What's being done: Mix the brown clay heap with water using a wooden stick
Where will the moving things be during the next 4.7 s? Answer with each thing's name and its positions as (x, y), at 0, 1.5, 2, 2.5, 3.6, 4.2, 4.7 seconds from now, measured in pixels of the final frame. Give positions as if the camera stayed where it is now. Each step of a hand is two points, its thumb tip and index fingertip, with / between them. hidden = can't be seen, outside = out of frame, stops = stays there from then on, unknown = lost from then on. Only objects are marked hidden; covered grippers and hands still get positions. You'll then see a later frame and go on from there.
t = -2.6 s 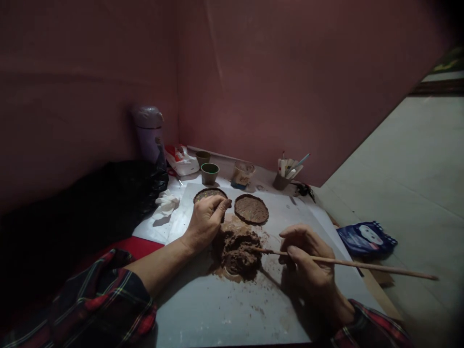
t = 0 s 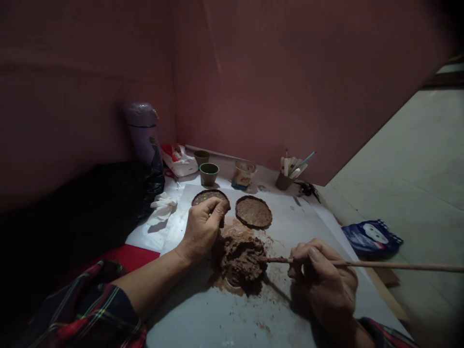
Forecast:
long wooden stick: (362, 264) (351, 255) (355, 266) (349, 266) (369, 264) (357, 262) (333, 252)
left hand: (228, 202)/(228, 214) (228, 203)/(226, 216) (223, 202)/(226, 205) (221, 202)/(225, 201) (254, 245)/(259, 250) (252, 242)/(252, 248) (249, 240)/(259, 245)
right hand: (309, 247)/(302, 268) (303, 240)/(293, 258) (297, 247)/(285, 257) (293, 252)/(279, 259) (313, 243)/(296, 255) (306, 241)/(296, 250) (293, 243)/(292, 250)

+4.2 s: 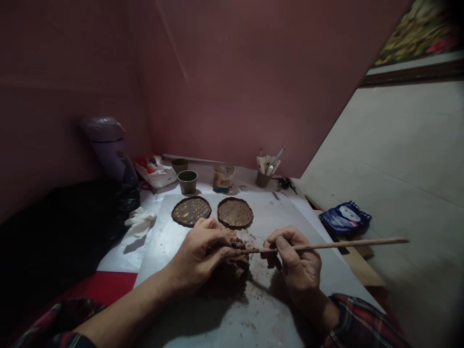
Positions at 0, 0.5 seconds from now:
long wooden stick: (319, 246) (300, 242)
right hand: (277, 235)/(271, 246) (266, 239)/(267, 247)

